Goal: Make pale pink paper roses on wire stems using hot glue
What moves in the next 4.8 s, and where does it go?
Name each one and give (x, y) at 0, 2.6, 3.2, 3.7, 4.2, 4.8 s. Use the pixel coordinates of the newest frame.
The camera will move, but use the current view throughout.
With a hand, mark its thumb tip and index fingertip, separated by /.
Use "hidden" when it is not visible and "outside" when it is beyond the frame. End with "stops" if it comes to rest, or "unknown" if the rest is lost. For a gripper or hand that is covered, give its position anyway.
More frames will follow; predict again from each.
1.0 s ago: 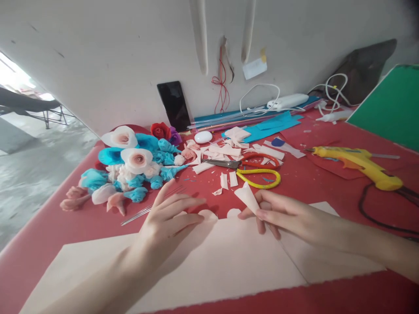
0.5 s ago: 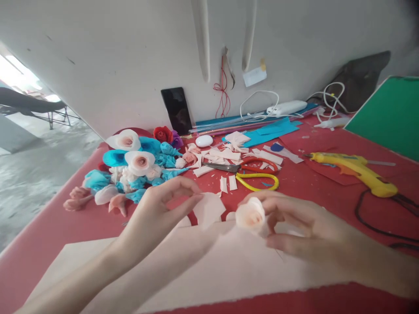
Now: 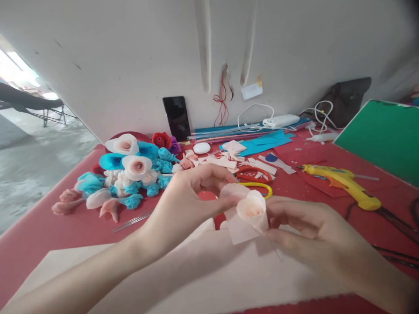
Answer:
pale pink paper rose on wire stem: (253, 211) hidden hidden outside (274, 311) (273, 309)
left hand: (239, 196)/(237, 189) (207, 219)/(218, 218) (209, 221)/(213, 229) (235, 233)/(251, 229) (231, 217)/(241, 216) (231, 218)/(246, 217)

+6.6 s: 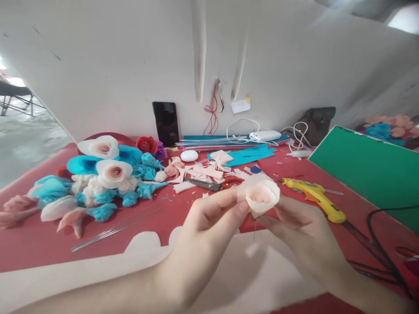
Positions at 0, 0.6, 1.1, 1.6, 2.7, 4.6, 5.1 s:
pale pink paper rose on wire stem: (261, 197) (256, 195) (253, 191) (262, 194) (256, 235) (210, 234) (212, 234)
pale pink paper petal: (247, 190) (245, 194) (248, 192) (257, 205) hidden hidden hidden
left hand: (252, 203)/(275, 193) (266, 215)/(269, 217) (261, 204)/(266, 218) (246, 222)/(271, 185) (251, 236)/(275, 245) (216, 231)/(220, 235) (217, 230)/(220, 234)
right hand: (250, 217)/(247, 215) (248, 216)/(244, 215) (255, 211)/(245, 206) (268, 215)/(261, 219) (263, 243)/(268, 249) unknown

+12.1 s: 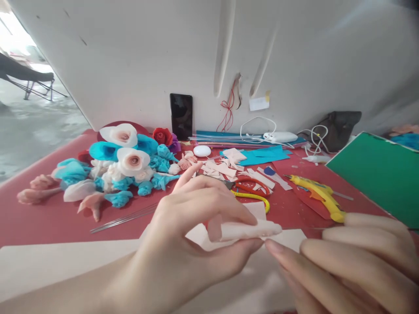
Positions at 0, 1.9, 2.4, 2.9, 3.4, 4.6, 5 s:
pale pink paper rose on wire stem: (244, 230) (248, 244) (241, 227) (239, 227) (238, 227) (235, 209) (231, 213)
left hand: (245, 233)/(254, 230) (242, 236)/(258, 244) (252, 237)/(257, 230) (250, 237)/(255, 230) (248, 241)/(255, 232) (261, 235)/(269, 250) (261, 238)/(272, 242)
right hand: (284, 254)/(270, 249) (279, 244)/(261, 227) (254, 238)/(262, 259) (252, 239)/(259, 259) (249, 237)/(247, 254) (248, 231)/(258, 266) (251, 238)/(259, 254)

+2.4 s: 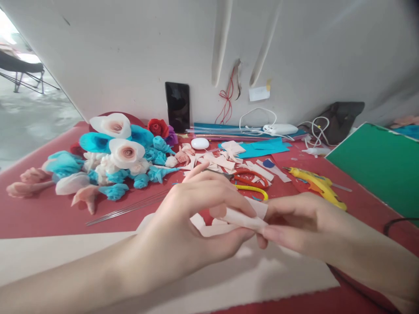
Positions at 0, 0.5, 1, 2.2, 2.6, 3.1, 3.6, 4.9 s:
pale pink paper rose on wire stem: (239, 218) (236, 217) (235, 218) (232, 199) (229, 203) (224, 200) (227, 200) (224, 201)
left hand: (249, 228)/(255, 220) (248, 227)/(253, 220) (246, 232)/(253, 222) (259, 225)/(267, 240) (259, 228)/(271, 232) (251, 225)/(258, 221) (251, 227)/(259, 229) (246, 222)/(247, 227)
right hand: (252, 229)/(260, 250) (250, 230)/(257, 250) (247, 228)/(244, 244) (246, 221)/(255, 256) (249, 228)/(256, 244) (276, 221)/(263, 219) (275, 224)/(260, 225) (274, 222)/(267, 223)

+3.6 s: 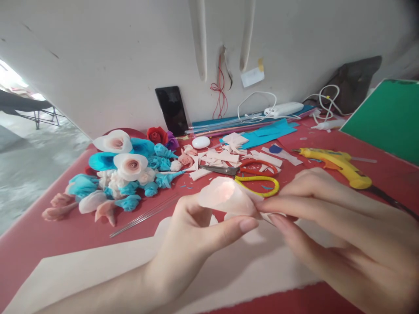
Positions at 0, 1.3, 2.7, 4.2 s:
pale pink paper rose on wire stem: (227, 197) (223, 199) (223, 208) (240, 213)
left hand: (255, 222)/(263, 223) (249, 217)/(250, 222) (256, 223)/(257, 216) (257, 217)/(259, 215)
right hand: (280, 215)/(264, 218) (279, 213)/(270, 216) (260, 213)/(259, 216) (271, 210)/(271, 217)

